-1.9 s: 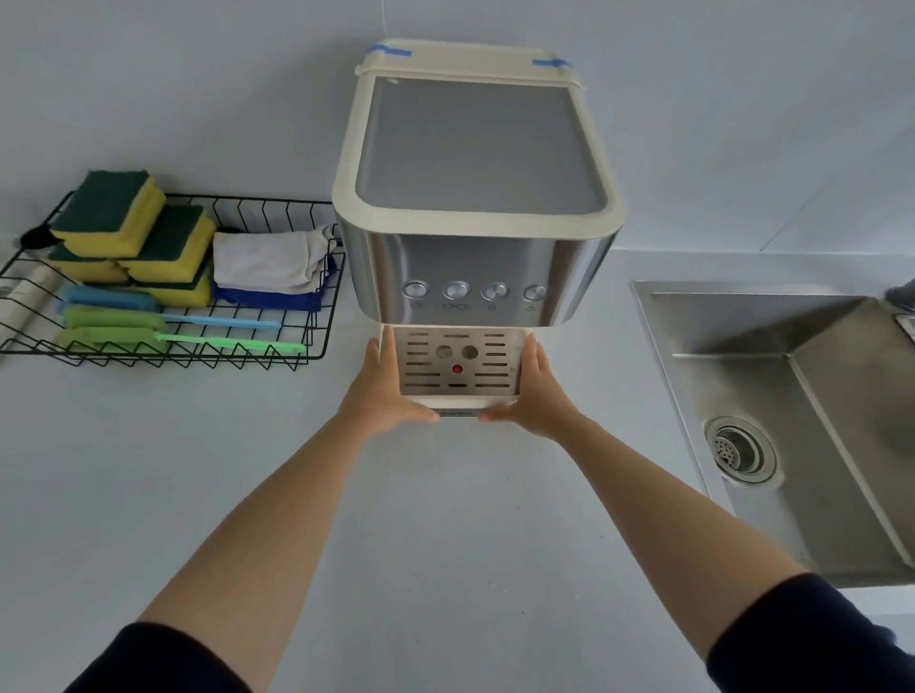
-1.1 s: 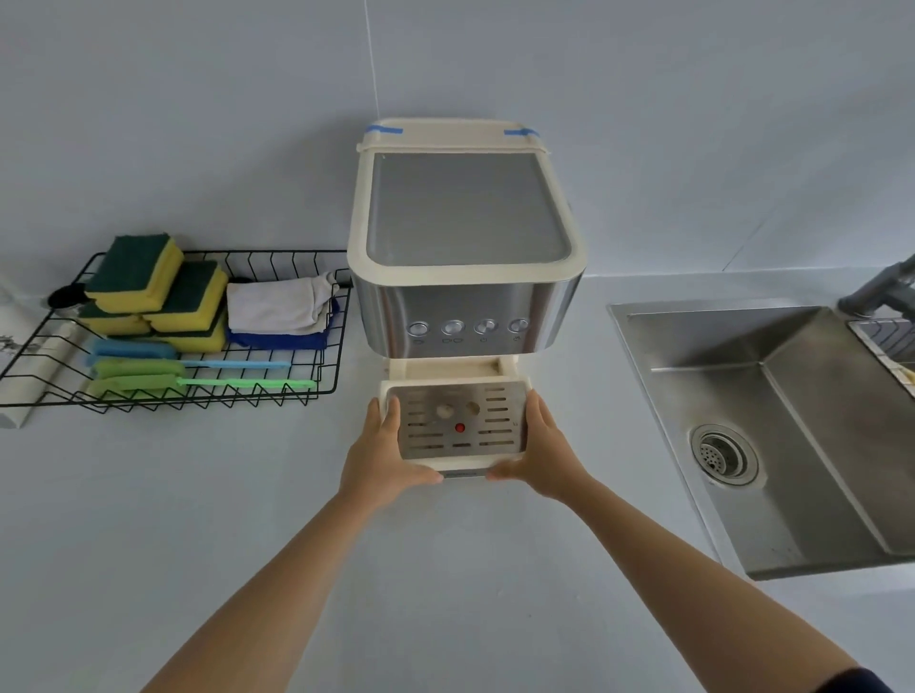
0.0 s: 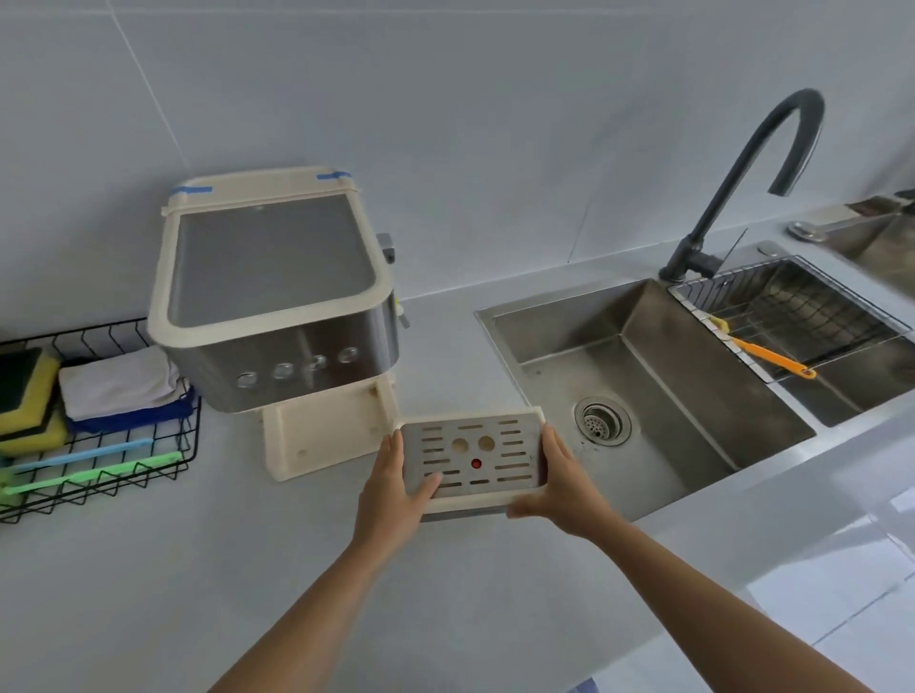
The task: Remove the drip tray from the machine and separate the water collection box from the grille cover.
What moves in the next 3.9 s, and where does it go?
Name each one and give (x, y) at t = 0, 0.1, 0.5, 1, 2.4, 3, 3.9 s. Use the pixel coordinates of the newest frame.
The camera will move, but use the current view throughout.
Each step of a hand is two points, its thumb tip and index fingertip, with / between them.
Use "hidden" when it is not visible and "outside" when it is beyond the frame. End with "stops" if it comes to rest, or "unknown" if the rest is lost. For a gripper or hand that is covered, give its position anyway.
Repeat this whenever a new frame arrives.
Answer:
cream water collection box with red float: (472, 466) (508, 448) (547, 438) (567, 442) (531, 486) (515, 502) (505, 504)
slotted metal grille cover: (473, 456) (512, 438) (551, 427) (572, 432) (537, 474) (521, 491) (508, 494)
left hand: (440, 471)/(405, 421) (481, 455)/(443, 409) (530, 456)/(475, 439) (511, 433)/(501, 439) (507, 474)/(475, 446) (543, 537)/(507, 482) (525, 537)/(493, 485)
right hand: (502, 511)/(522, 428) (545, 487)/(553, 408) (590, 467)/(584, 397) (616, 473)/(606, 389) (578, 510)/(560, 436) (563, 522)/(541, 452) (549, 519)/(503, 478)

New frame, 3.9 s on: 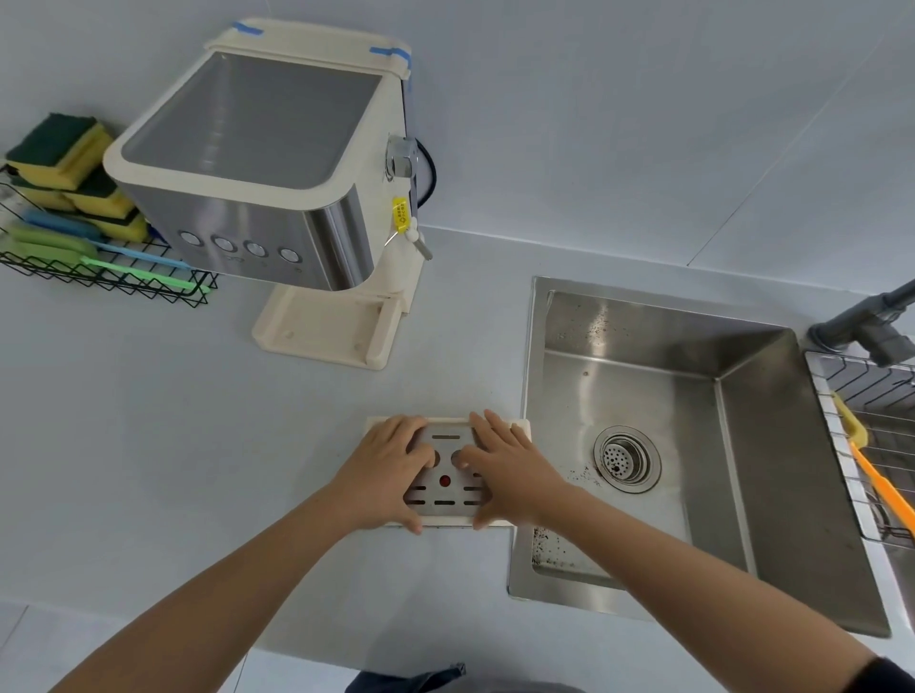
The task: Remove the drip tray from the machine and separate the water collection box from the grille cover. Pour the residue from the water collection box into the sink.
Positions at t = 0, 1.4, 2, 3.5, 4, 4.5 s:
cream water collection box with red float: (445, 477) (445, 477) (448, 472) (649, 425) (699, 443) (706, 433)
slotted metal grille cover: (445, 470) (475, 374) (483, 373) stops
left hand: (434, 518)/(436, 453) (463, 400)/(465, 344) (392, 457)/(368, 412) (637, 455)/(622, 369) (703, 455)/(641, 378) (710, 457)/(682, 384)
right hand: (470, 515)/(452, 452) (494, 406)/(491, 337) (502, 441)/(531, 395) (736, 444)/(746, 397) (752, 496)/(766, 438) (756, 494)/(752, 427)

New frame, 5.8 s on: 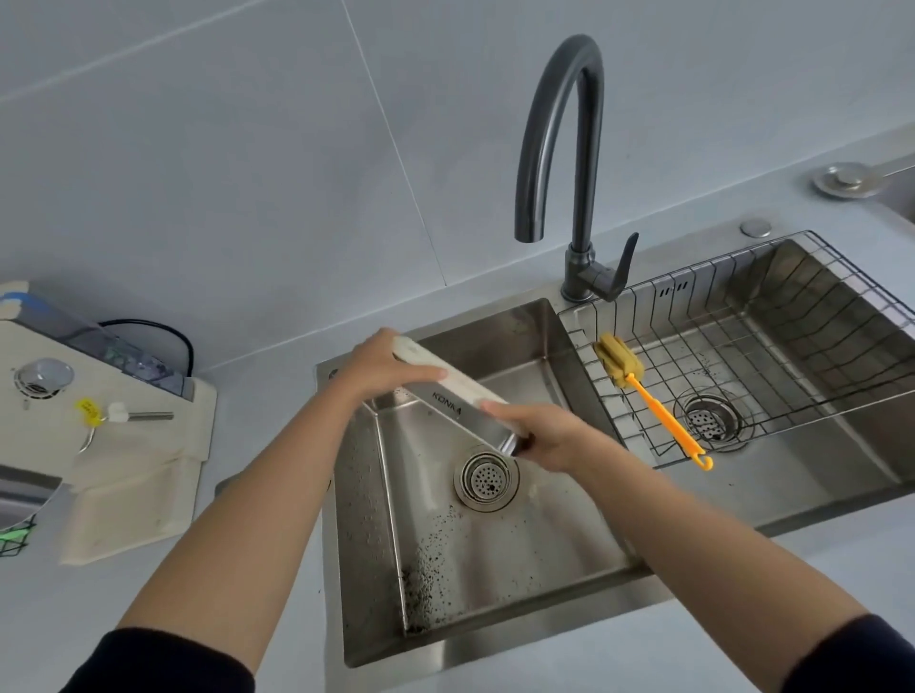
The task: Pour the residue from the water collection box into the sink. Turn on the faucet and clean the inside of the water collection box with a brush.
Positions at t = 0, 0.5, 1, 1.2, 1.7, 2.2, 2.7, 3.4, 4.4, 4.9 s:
cream water collection box with red float: (456, 397) (457, 429) (483, 500) (477, 463) (455, 412) (468, 386) (479, 368) (491, 374) (497, 381) (487, 388)
sponge brush with orange handle: (652, 403) (652, 403) (652, 403) (652, 403) (652, 403) (652, 403) (652, 403) (652, 403) (652, 403) (676, 384)
left hand: (445, 371)/(413, 342) (457, 408)/(416, 394) (474, 477)/(428, 460) (460, 427)/(435, 436) (401, 406)/(408, 414) (401, 380)/(417, 387) (412, 363)/(422, 372) (426, 371)/(437, 382) (429, 376)/(441, 386) (421, 383)/(434, 394)
right hand: (478, 410)/(483, 419) (487, 443)/(485, 455) (498, 504)/(500, 512) (501, 468)/(512, 473) (481, 455)/(497, 374) (615, 242)/(640, 262) (618, 245)/(614, 253) (625, 257)/(616, 258) (627, 374)/(644, 362) (680, 399)/(681, 405)

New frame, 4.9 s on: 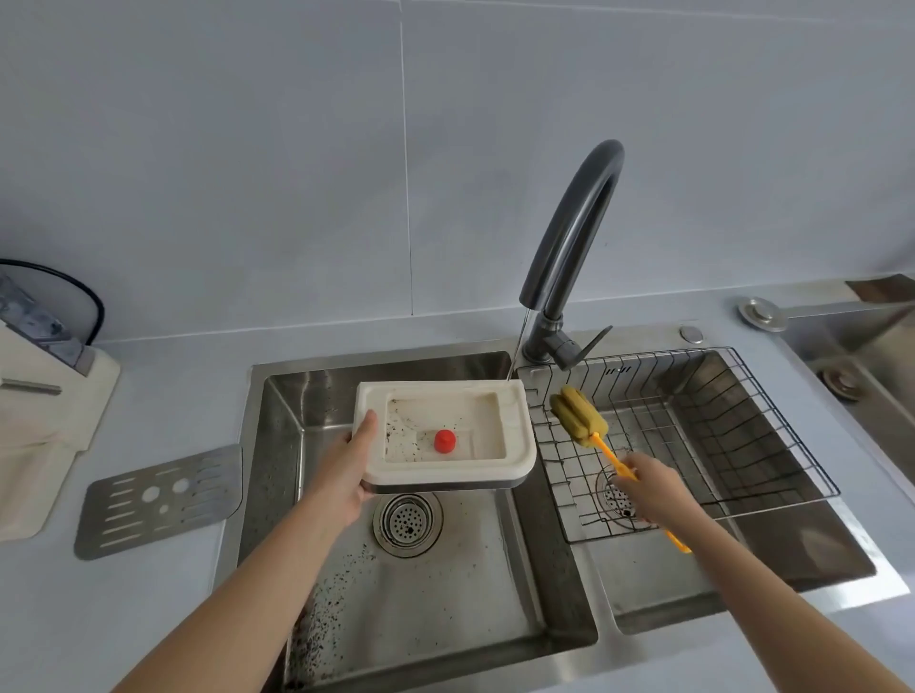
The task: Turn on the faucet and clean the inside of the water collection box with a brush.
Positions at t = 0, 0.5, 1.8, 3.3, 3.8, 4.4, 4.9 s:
cream water collection box with red float: (445, 433) (453, 432) (537, 415) (515, 400) (479, 384) (461, 377) (466, 373)
sponge brush with orange handle: (615, 462) (577, 438) (609, 430) (547, 417) (534, 373) (529, 397) (543, 373)
left hand: (378, 414)/(389, 428) (382, 412)/(394, 426) (463, 387)/(479, 397) (449, 352)/(460, 355) (416, 335)/(423, 334) (400, 332)/(403, 332) (401, 329)/(403, 330)
right hand: (616, 477)/(616, 483) (599, 461)/(584, 443) (650, 447)/(613, 391) (609, 414)/(549, 388) (591, 373)/(546, 357) (588, 393)/(540, 372) (598, 382)/(552, 352)

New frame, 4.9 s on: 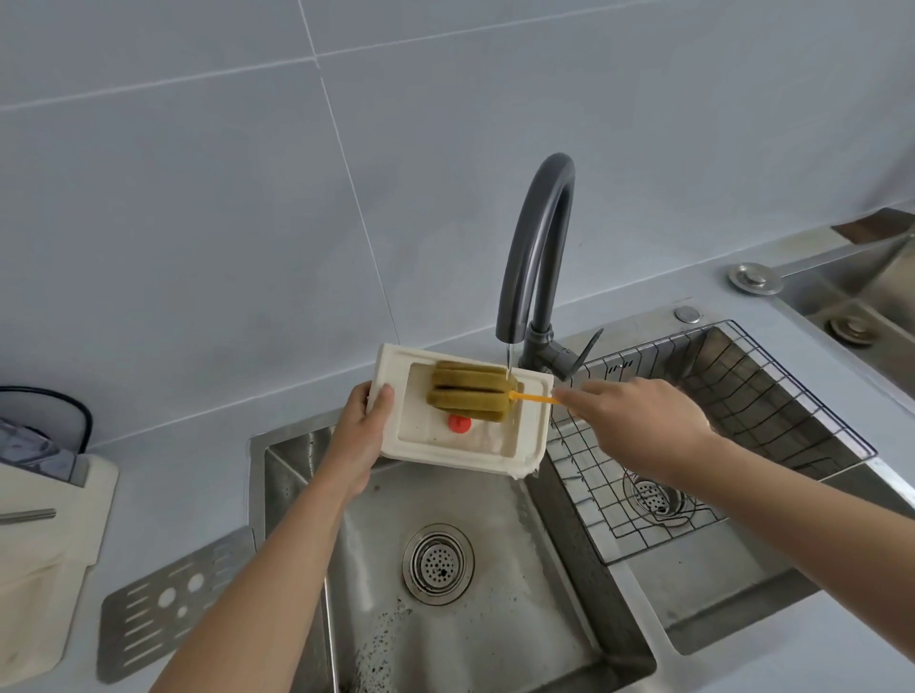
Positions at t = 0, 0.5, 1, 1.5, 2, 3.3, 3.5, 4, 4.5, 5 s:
cream water collection box with red float: (462, 410) (470, 404) (537, 425) (558, 426) (545, 443) (527, 430) (514, 425) (469, 409) (442, 398) (446, 406)
sponge brush with orange handle: (539, 399) (590, 455) (612, 425) (591, 452) (597, 414) (562, 420) (548, 428) (547, 431) (562, 419) (587, 451)
left hand: (386, 380)/(390, 378) (397, 378)/(399, 373) (458, 377)/(476, 379) (479, 377)/(492, 377) (475, 387)/(486, 390) (448, 385)/(464, 387) (436, 380)/(448, 380) (394, 373)/(399, 374) (370, 371)/(372, 369) (376, 378)/(372, 374)
right hand: (597, 399)/(544, 375) (640, 461)/(603, 445) (672, 432)/(619, 397) (653, 460)/(602, 429) (647, 414)/(612, 398) (621, 425)/(578, 406) (609, 427)/(568, 413) (610, 422)/(557, 401) (613, 427)/(575, 403) (642, 448)/(601, 428)

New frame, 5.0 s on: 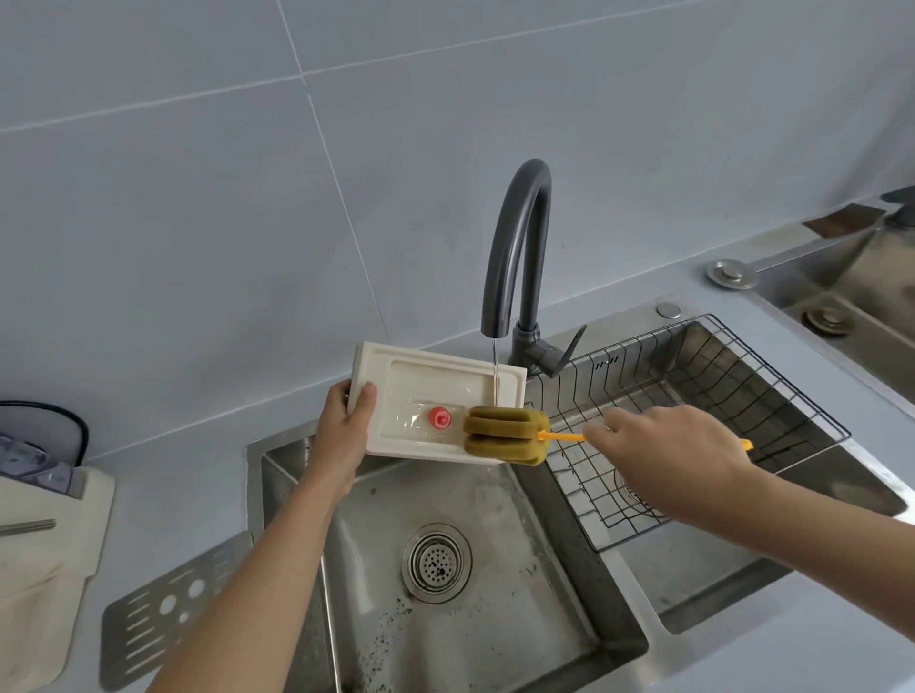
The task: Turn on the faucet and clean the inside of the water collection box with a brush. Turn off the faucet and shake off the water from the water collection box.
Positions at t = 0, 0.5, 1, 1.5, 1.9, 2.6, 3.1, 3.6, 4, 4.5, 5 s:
cream water collection box with red float: (437, 404) (426, 399) (454, 420) (462, 427) (462, 429) (454, 432) (449, 443) (413, 491) (399, 517) (400, 512) (417, 492)
sponge brush with orange handle: (570, 437) (640, 452) (636, 455) (602, 476) stops
left hand: (370, 379)/(366, 376) (350, 381)/(356, 384) (377, 412)/(393, 418) (384, 419)/(404, 430) (384, 422)/(400, 433) (375, 428)/(392, 438) (368, 442)/(387, 452) (341, 491)/(337, 483) (380, 584)/(335, 485) (373, 516)/(340, 463) (396, 459)/(364, 456)
right hand: (623, 433)/(585, 418) (670, 469)/(660, 480) (636, 478)/(638, 472) (599, 494)/(600, 473) (577, 389)/(603, 371) (560, 299)/(566, 322) (505, 368)/(540, 338) (464, 568)/(484, 416) (453, 587)/(445, 468) (437, 574)/(417, 509) (456, 494)/(444, 519)

